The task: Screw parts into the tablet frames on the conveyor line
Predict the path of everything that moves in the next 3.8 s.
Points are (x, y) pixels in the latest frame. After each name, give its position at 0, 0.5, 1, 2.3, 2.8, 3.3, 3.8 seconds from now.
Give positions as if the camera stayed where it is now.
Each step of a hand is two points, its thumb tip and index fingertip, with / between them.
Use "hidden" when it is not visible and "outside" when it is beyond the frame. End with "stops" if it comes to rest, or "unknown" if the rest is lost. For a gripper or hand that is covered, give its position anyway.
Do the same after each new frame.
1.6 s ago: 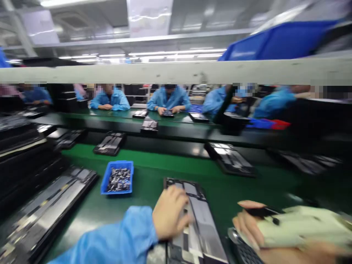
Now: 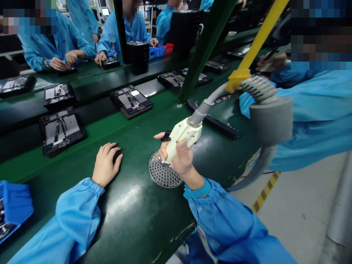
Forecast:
cream electric screwdriver: (182, 137) (192, 136) (203, 142) (105, 243) (171, 195) (194, 144) (191, 139)
black tablet frame: (131, 101) (131, 101) (124, 103) (116, 194) stops
small black and silver part: hidden hidden hidden hidden hidden (74, 182) (77, 175)
left hand: (121, 154)/(120, 149) (118, 123)/(116, 125) (116, 102)/(111, 104) (21, 208)/(18, 211) outside (69, 177)/(70, 173) (77, 173)/(77, 179)
right hand: (178, 140)/(158, 137) (195, 139)/(164, 134) (211, 146)/(170, 137) outside/(102, 227) (186, 218)/(134, 176) (197, 143)/(168, 140) (193, 136)/(170, 136)

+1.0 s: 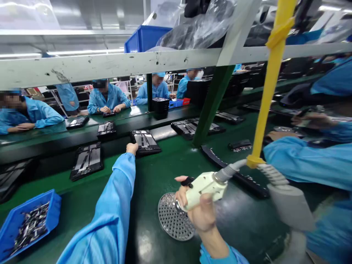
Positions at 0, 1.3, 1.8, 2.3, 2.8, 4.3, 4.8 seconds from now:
cream electric screwdriver: hidden outside (107, 243) (146, 199) (156, 187) hidden (5, 205)
black tablet frame: (146, 142) (124, 227) stops
left hand: (140, 139)/(135, 140) (52, 213)/(48, 217) (34, 211)/(36, 208) (93, 195)/(93, 192) (99, 194)/(97, 200) (105, 189)/(108, 187) (108, 187)/(109, 188)
right hand: (207, 193)/(178, 178) outside/(111, 245) (168, 229)/(144, 203) (197, 188)/(177, 181) (196, 181)/(179, 178) unknown

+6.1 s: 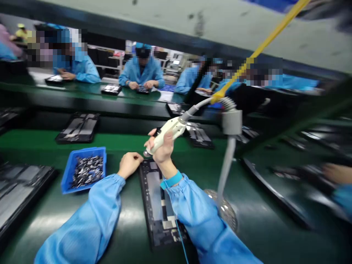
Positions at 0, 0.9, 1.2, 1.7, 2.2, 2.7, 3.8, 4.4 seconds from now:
cream electric screwdriver: (167, 134) (276, 164) (262, 166) (231, 171) stops
round perforated metal screw tray: (221, 210) (221, 210) (221, 210) (216, 220) (199, 239) (184, 223) (182, 223) (183, 226)
black tablet frame: (162, 203) (138, 135) (132, 120) (121, 125) stops
left hand: (140, 158)/(142, 161) (148, 154)/(150, 146) (141, 135)/(142, 130) (227, 215)/(218, 193) (196, 214)/(195, 199) (181, 199)/(187, 188) (183, 201)/(190, 194) (184, 202)/(191, 197)
right hand: (167, 129)/(150, 134) (223, 158)/(230, 156) (221, 176)/(226, 170) (199, 230)/(217, 199) (182, 245)/(201, 210) outside/(161, 213) outside/(168, 224) (181, 262)/(176, 223)

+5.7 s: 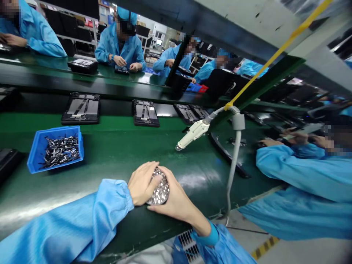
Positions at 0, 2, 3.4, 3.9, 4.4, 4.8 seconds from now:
cream electric screwdriver: (193, 134) (193, 134) (224, 150) (221, 149) (233, 150) (188, 162)
round perforated metal screw tray: (157, 187) (190, 166) (192, 168) stops
black tablet frame: (145, 112) hidden (148, 163) stops
right hand: (149, 206)/(156, 166) (173, 168)/(191, 153) (208, 143)/(202, 149) (205, 143)/(200, 149) (216, 145)/(201, 148) (175, 164)/(163, 165)

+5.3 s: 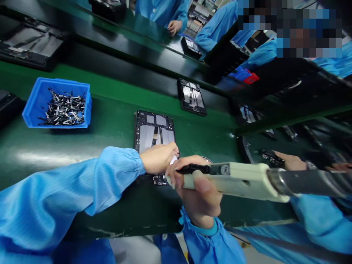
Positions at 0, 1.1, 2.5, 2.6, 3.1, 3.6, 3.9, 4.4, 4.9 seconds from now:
cream electric screwdriver: (231, 180) (259, 167) (263, 134) (255, 128) (223, 108) (164, 88) (164, 88) (163, 89) (160, 87)
left hand: (175, 154)/(175, 156) (171, 133)/(165, 132) (133, 108)/(136, 110) (133, 107)/(138, 110) (135, 111)/(139, 111) (136, 114)/(140, 115) stops
right hand: (193, 172)/(177, 171) (258, 150)/(234, 150) (267, 110)/(234, 114) (264, 102)/(228, 108) (214, 81)/(195, 91) (149, 66)/(148, 83) (149, 66)/(147, 83) (147, 69)/(147, 83) (142, 68)/(144, 87)

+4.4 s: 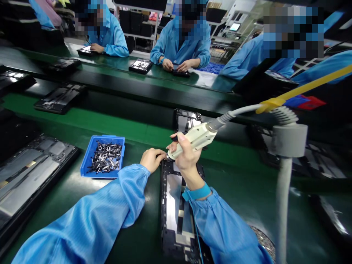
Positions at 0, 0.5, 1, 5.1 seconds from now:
cream electric screwdriver: (192, 141) (188, 139) (234, 144) outside
right hand: (178, 133)/(176, 139) (173, 132)/(173, 143) (218, 135)/(196, 134) (345, 253)/(304, 239)

